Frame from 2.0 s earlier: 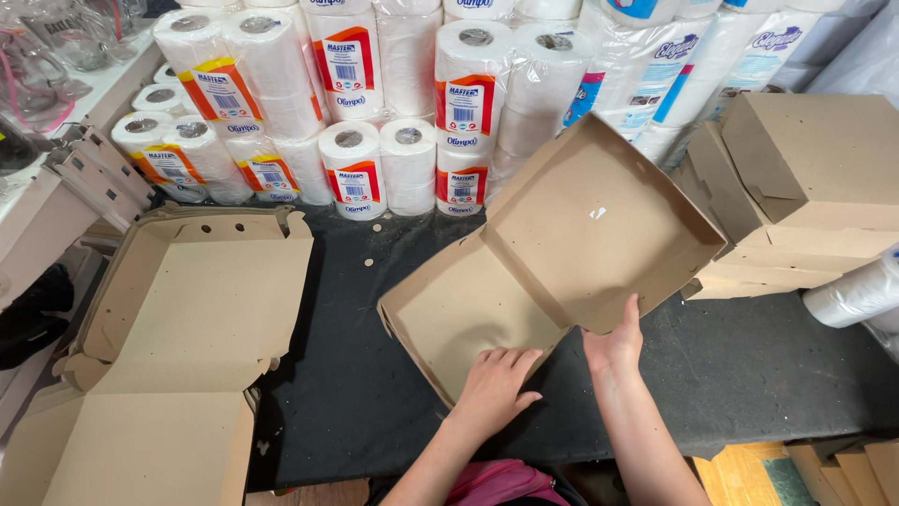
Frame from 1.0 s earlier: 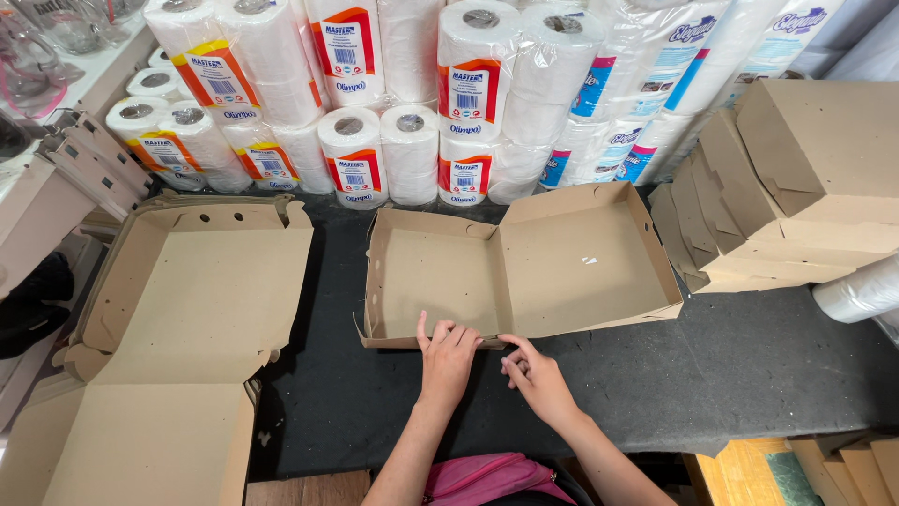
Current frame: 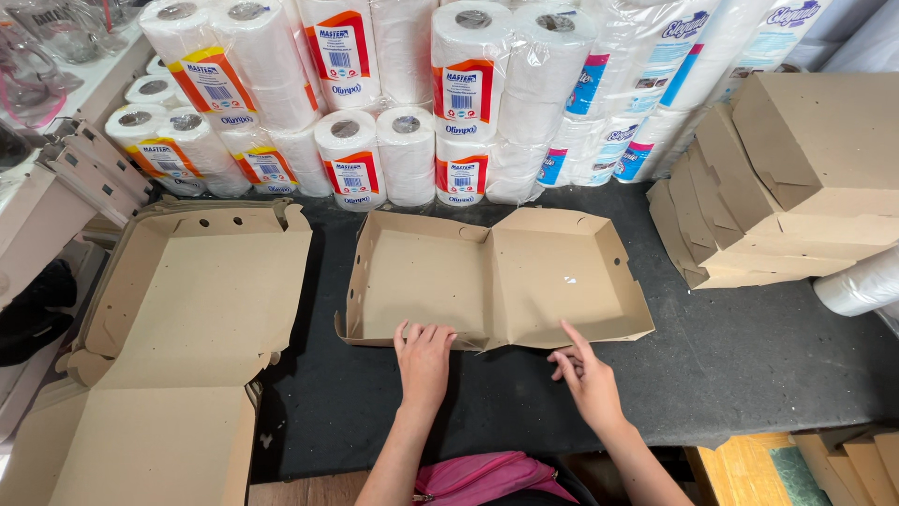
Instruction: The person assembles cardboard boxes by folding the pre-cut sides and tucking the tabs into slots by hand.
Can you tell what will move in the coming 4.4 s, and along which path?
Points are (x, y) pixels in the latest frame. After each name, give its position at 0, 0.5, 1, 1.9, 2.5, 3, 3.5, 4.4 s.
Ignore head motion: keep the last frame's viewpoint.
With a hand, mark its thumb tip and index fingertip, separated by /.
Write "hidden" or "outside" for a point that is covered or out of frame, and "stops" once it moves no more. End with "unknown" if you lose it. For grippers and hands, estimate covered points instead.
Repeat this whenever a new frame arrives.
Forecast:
brown cardboard box with white sticker: (492, 284) (452, 273) (452, 277) (449, 279) (447, 283) (458, 288) (474, 283) (468, 242)
left hand: (451, 333)/(451, 341) (451, 353)/(459, 357) (486, 359)/(491, 341) (487, 363)/(488, 340) (489, 368)/(490, 344) (500, 262)/(500, 253) (539, 210)/(526, 211) (369, 310)/(381, 291)
right hand: (553, 361)/(556, 324) (539, 330)/(535, 329) (568, 328)/(581, 322) (582, 325)/(580, 328) (606, 303)/(623, 300) (637, 311)/(635, 288) (651, 338)/(658, 308) (514, 377)/(516, 361)

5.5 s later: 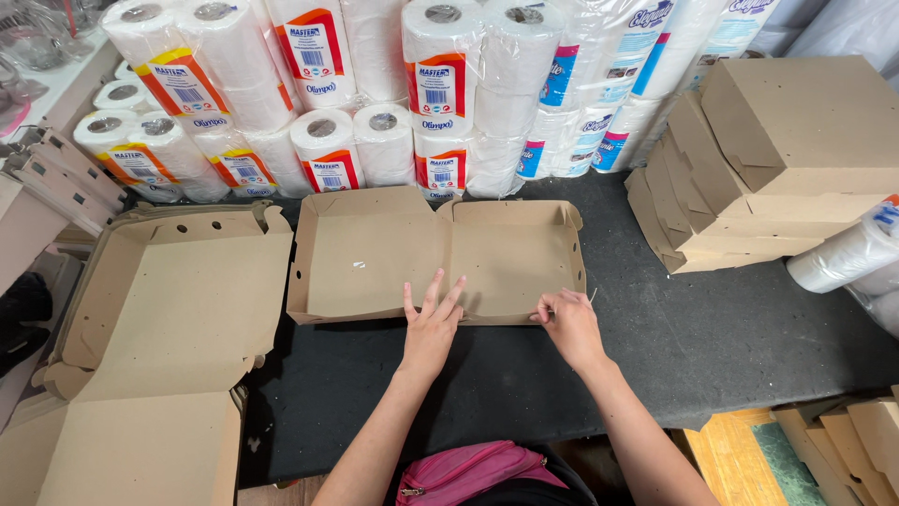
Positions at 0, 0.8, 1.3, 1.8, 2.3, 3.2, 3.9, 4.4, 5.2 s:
brown cardboard box with white sticker: (441, 261) (473, 281) (476, 281) (475, 285) (475, 286) (332, 328) (117, 412) (121, 409) (146, 376)
left hand: (456, 315)/(455, 316) (363, 359)/(370, 353) (350, 364)/(365, 354) (311, 361)/(326, 355) (322, 334)/(327, 325) outside outside outside (324, 428)/(306, 404)
right hand: (537, 322)/(551, 323) (514, 343)/(511, 340) (452, 348)/(432, 340) (447, 384)/(438, 375) (566, 352)/(575, 325) (509, 315)/(519, 285) (240, 329)/(244, 297) (226, 462)/(222, 417) (436, 381)/(428, 357)

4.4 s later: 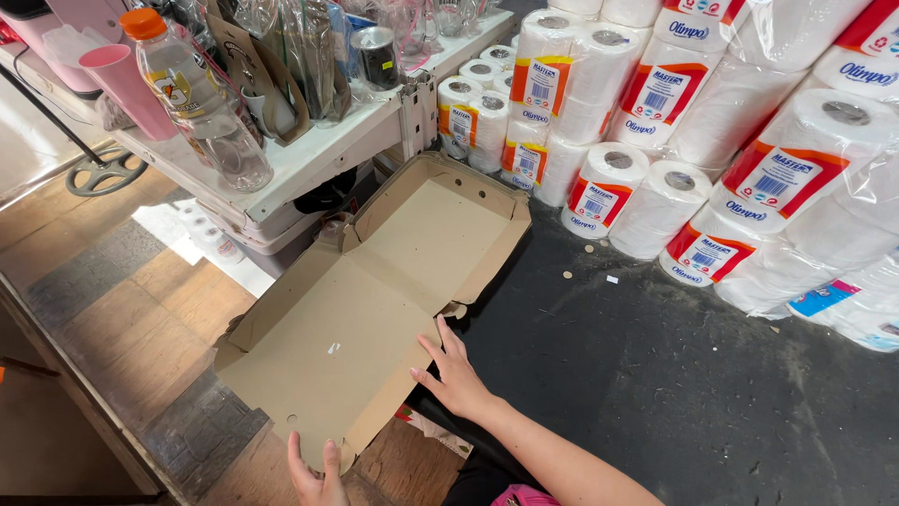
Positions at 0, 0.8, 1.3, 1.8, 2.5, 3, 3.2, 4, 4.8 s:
brown cardboard box with white sticker: (391, 285) (451, 280) stops
plain brown cardboard box: outside outside outside outside outside outside (824, 410) (784, 379) (795, 360)
left hand: (324, 443)/(292, 436) (499, 401)/(497, 372) (647, 433)/(651, 391) (648, 434)/(645, 381) (643, 438)/(647, 389) (720, 428)/(755, 378) (684, 400)/(726, 383) (688, 378)/(716, 377) (698, 397)/(753, 379)
right hand: (413, 368)/(420, 334) (605, 438)/(608, 410) outside outside outside (801, 489)/(838, 459) (734, 459)/(757, 427) (783, 436)/(836, 391) (775, 433)/(859, 408)

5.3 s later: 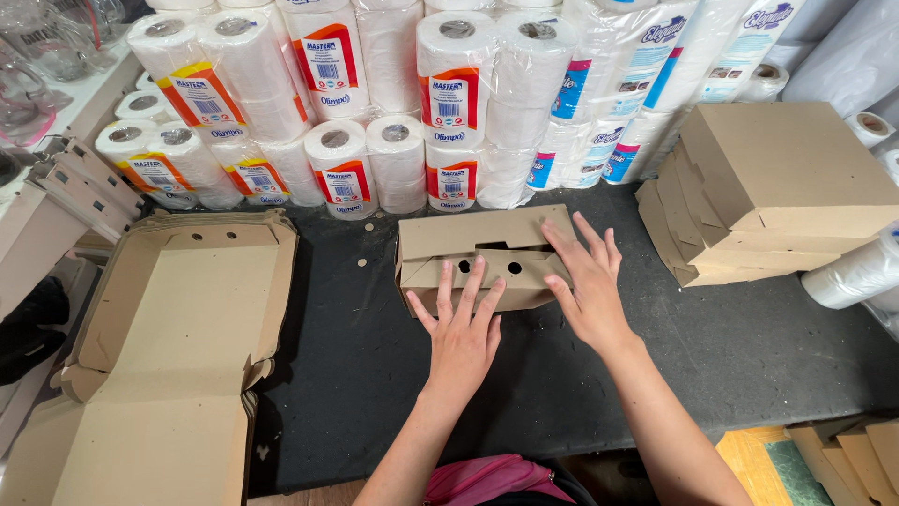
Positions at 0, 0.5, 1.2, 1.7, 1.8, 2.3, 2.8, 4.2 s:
plain brown cardboard box: (486, 259) (473, 260) (470, 264) (474, 263) (475, 263) (478, 271) (477, 270) (541, 258)
left hand: (494, 316)/(504, 282) (446, 306)/(422, 261) (448, 329)/(419, 281) (443, 331)/(414, 285) (442, 331)/(413, 285) (413, 300)/(411, 311) (394, 296)/(393, 310) (512, 375)/(505, 363)
right hand: (546, 279)/(548, 226) (545, 274)/(545, 260) (561, 274)/(562, 297) (591, 261)/(568, 280) (600, 260)/(581, 282) (618, 262)/(596, 289) (624, 265)/(602, 295) (633, 274)/(624, 258)

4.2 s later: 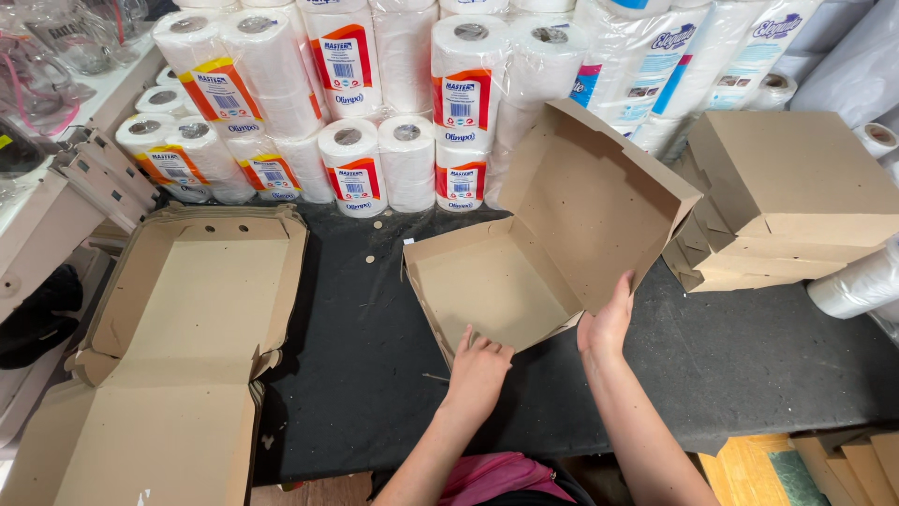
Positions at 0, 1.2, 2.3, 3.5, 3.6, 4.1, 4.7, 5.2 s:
plain brown cardboard box: (545, 257) (505, 271) (502, 273) (493, 279) (493, 279) (469, 281) (437, 282) (442, 283)
left hand: (514, 374)/(507, 361) (453, 320)/(457, 324) (435, 326)/(427, 327) (427, 329)/(416, 331) (422, 330)/(412, 331) (388, 334)/(378, 340) (469, 367)/(463, 361) (473, 360)/(476, 345)
right hand: (636, 275)/(627, 260) (564, 293)/(568, 282) (558, 310)/(534, 312) (485, 348)/(482, 346) (491, 347)/(487, 345) (529, 355)/(535, 321) (504, 347)/(503, 343) (570, 341)/(568, 332)

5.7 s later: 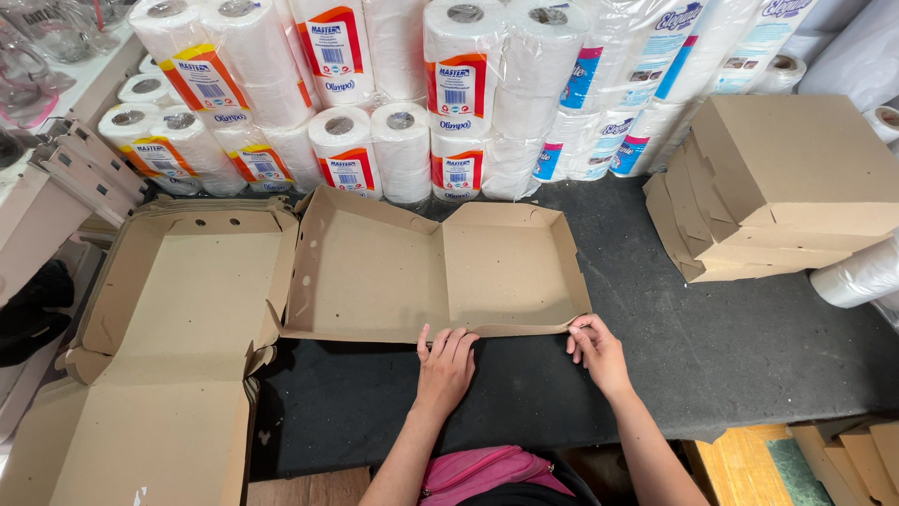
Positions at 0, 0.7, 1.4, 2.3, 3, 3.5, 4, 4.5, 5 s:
plain brown cardboard box: (442, 274) (443, 297) (456, 294) (424, 277) (434, 264) (435, 267) (445, 271) (492, 280) (492, 282)
left hand: (469, 351)/(475, 337) (492, 374)/(490, 363) (486, 209)/(482, 202) (307, 316)/(317, 294) (435, 345)/(448, 336) (446, 313)/(451, 317) (454, 322)/(455, 318) (385, 359)/(384, 358) (359, 356)/(372, 342)
right hand: (571, 328)/(568, 330) (603, 318)/(611, 294) (638, 312)/(642, 278) (563, 348)/(546, 334) (546, 330)/(543, 317) (549, 320)/(545, 322) (580, 321)/(575, 320) (603, 321)/(603, 306) (461, 347)/(451, 351)

